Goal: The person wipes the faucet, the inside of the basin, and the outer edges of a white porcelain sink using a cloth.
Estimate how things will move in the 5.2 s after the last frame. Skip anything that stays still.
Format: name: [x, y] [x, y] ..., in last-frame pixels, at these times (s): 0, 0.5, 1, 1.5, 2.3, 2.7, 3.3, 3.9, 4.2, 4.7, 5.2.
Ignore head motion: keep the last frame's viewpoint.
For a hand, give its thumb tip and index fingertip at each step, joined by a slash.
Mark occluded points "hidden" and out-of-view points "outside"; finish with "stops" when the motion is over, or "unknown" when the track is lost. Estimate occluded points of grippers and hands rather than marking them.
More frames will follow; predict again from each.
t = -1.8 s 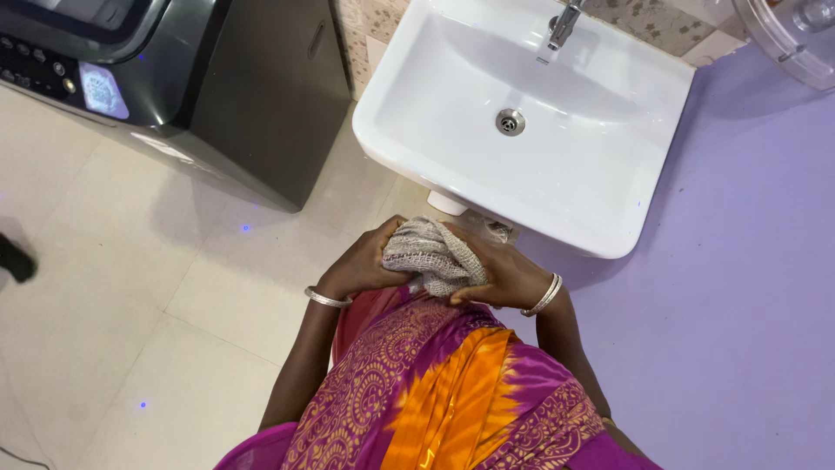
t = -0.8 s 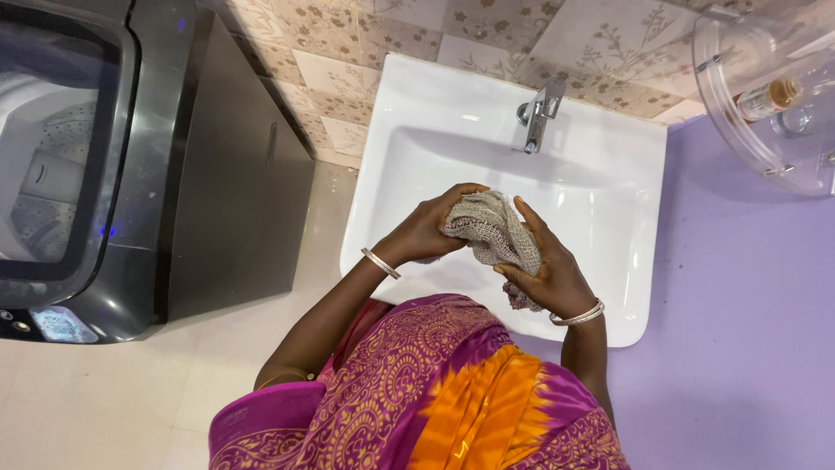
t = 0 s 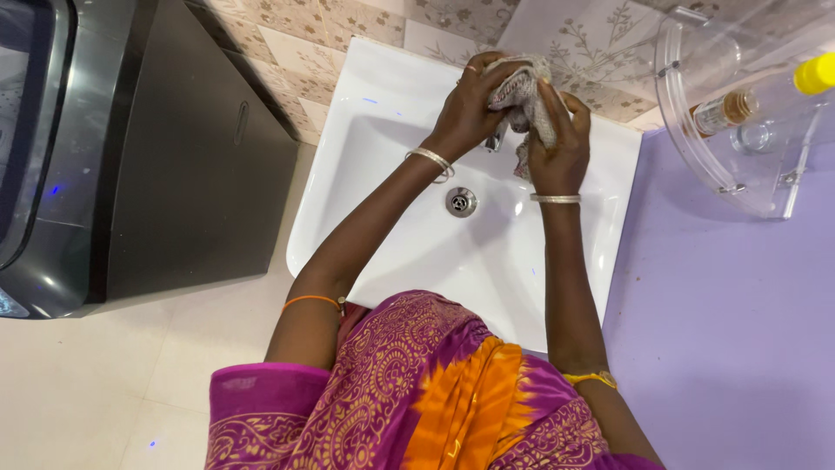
beige woven cloth with red trim: [526, 98] [519, 64] [515, 67] [503, 118] [504, 97] [525, 94] [515, 108] [525, 100] [512, 107] [507, 120] [512, 99]
left hand: [511, 113]/[519, 67] [507, 65]/[508, 27] [504, 75]/[505, 40] [489, 123]/[493, 83] [494, 101]/[494, 63] [527, 66]/[513, 29] [480, 87]/[475, 72] [493, 82]/[491, 61] [494, 104]/[497, 63] [485, 120]/[498, 86] [494, 95]/[497, 59]
right hand: [535, 136]/[544, 87] [527, 82]/[534, 35] [522, 91]/[531, 45] [510, 132]/[518, 87] [514, 116]/[521, 71] [535, 83]/[541, 57] [523, 103]/[523, 79] [539, 105]/[554, 68] [528, 122]/[542, 87] [524, 142]/[529, 106] [536, 114]/[535, 77]

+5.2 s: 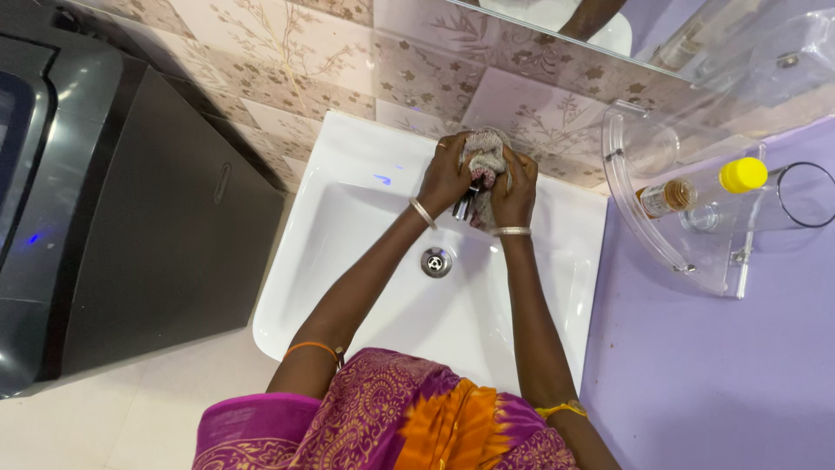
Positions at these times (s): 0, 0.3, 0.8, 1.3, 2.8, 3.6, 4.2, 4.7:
beige woven cloth with red trim: [485, 162] [472, 187] [470, 183] [484, 147] [466, 191] [453, 211] [468, 187] [467, 184]
left hand: [470, 158]/[471, 129] [456, 194]/[464, 161] [452, 189]/[461, 160] [469, 142]/[472, 117] [452, 192]/[459, 165] [444, 206]/[448, 185] [456, 160]/[461, 154] [454, 155]/[461, 148]
right hand: [507, 175]/[504, 145] [495, 197]/[492, 164] [491, 202]/[487, 173] [502, 161]/[498, 129] [489, 203]/[483, 170] [477, 220]/[469, 190] [489, 189]/[490, 164] [485, 185]/[487, 163]

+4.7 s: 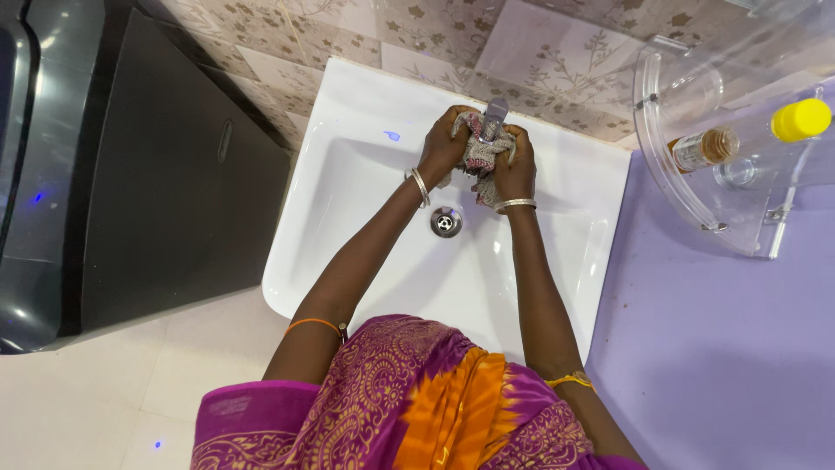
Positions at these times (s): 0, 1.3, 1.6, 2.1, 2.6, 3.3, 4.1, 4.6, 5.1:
beige woven cloth with red trim: [481, 153] [483, 153] [468, 186] [438, 253] [437, 294] [448, 276] [337, 223] [532, 279] [358, 269]
left hand: [469, 120]/[476, 113] [472, 116]/[477, 113] [453, 162]/[458, 155] [422, 232]/[424, 228] [333, 258]/[334, 247] [286, 209]/[271, 202] [278, 211]/[268, 184] [284, 208]/[274, 182] [340, 210]/[336, 187]
right hand: [501, 154]/[505, 130] [504, 151]/[507, 125] [488, 189]/[489, 163] [455, 255]/[454, 236] [462, 278]/[455, 262] [442, 314]/[449, 290] [307, 236]/[320, 203] [497, 263]/[528, 246] [335, 293]/[332, 264]

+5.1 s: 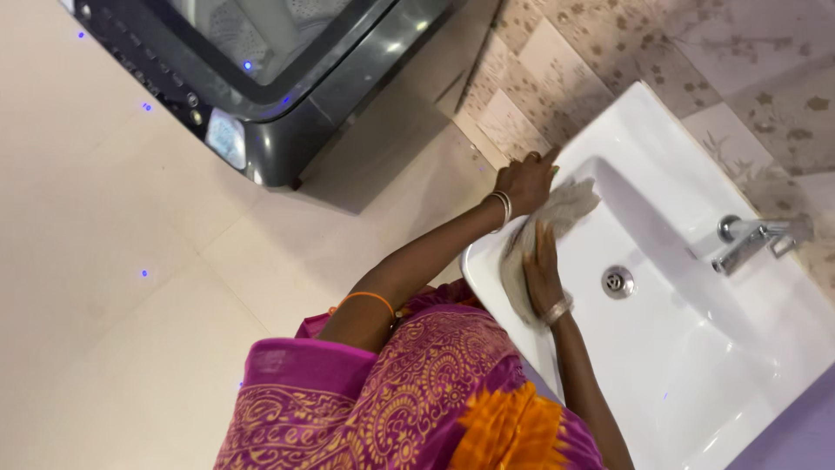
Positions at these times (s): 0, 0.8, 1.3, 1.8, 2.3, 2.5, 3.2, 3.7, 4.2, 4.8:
beige woven cloth with red trim: [541, 235] [550, 174] [713, 300] [537, 182] [725, 301] [702, 271] [590, 263] [635, 214] [569, 286] [533, 241]
left hand: [555, 171]/[557, 146] [518, 133]/[515, 107] [520, 135]/[522, 105] [518, 137]/[520, 109] [520, 132]/[522, 105] [523, 133]/[526, 104] [520, 132]/[524, 105] [520, 128]/[523, 100] [521, 133]/[524, 107] [515, 132]/[517, 106]
right hand: [511, 249]/[515, 221] [527, 176]/[549, 155] [671, 311]/[701, 303] [516, 191]/[542, 154] [683, 324]/[708, 295] [657, 265]/[692, 249] [582, 295]/[589, 274] [604, 209]/[638, 205] [579, 313]/[576, 295] [530, 284]/[523, 250]

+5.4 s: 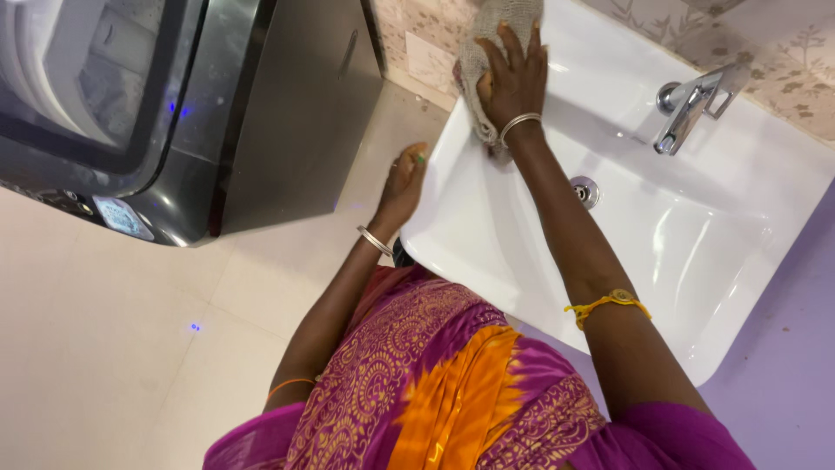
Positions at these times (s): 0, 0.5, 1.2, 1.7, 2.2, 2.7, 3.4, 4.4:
beige woven cloth with red trim: [496, 59] [618, 62] [609, 73] [651, 132] [711, 125] [779, 200] [678, 343] [745, 235]
left hand: [422, 155]/[421, 142] [438, 161]/[427, 133] [439, 161]/[432, 129] [437, 160]/[427, 129] [442, 158]/[439, 125] [445, 161]/[442, 131] [445, 166]/[441, 132] [437, 176]/[431, 144]
right hand: [490, 75]/[482, 37] [610, 83]/[639, 54] [598, 88]/[625, 51] [657, 165]/[676, 132] [673, 123]/[710, 94] [797, 198]/outside [681, 365]/[704, 357] [719, 257]/[771, 207]

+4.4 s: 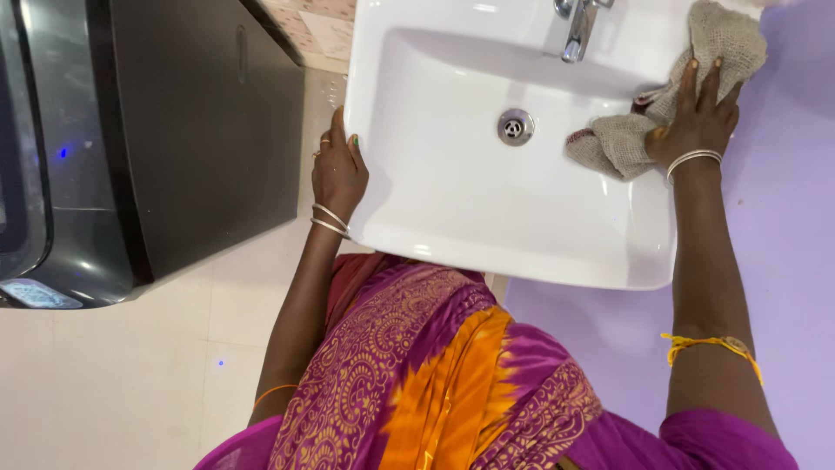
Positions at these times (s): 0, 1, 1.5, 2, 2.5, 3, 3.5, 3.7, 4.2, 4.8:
beige woven cloth with red trim: [678, 98] [475, 227] [589, 223] [327, 152] [349, 26] [467, 170] [479, 97] [381, 92] [597, 133] [395, 121]
left hand: [353, 138]/[335, 105] [349, 131]/[337, 100] [349, 128]/[333, 96] [246, 143]/[291, 115] [284, 136]/[297, 120] [342, 120]/[314, 85] [353, 121]/[310, 82] stops
right hand: [660, 129]/[696, 60] [507, 270]/[488, 225] [598, 283]/[580, 232] [339, 220]/[308, 181] outside [471, 200]/[463, 171] [448, 86]/[484, 59] [366, 123]/[373, 78] [578, 154]/[593, 118] [396, 176]/[394, 122]

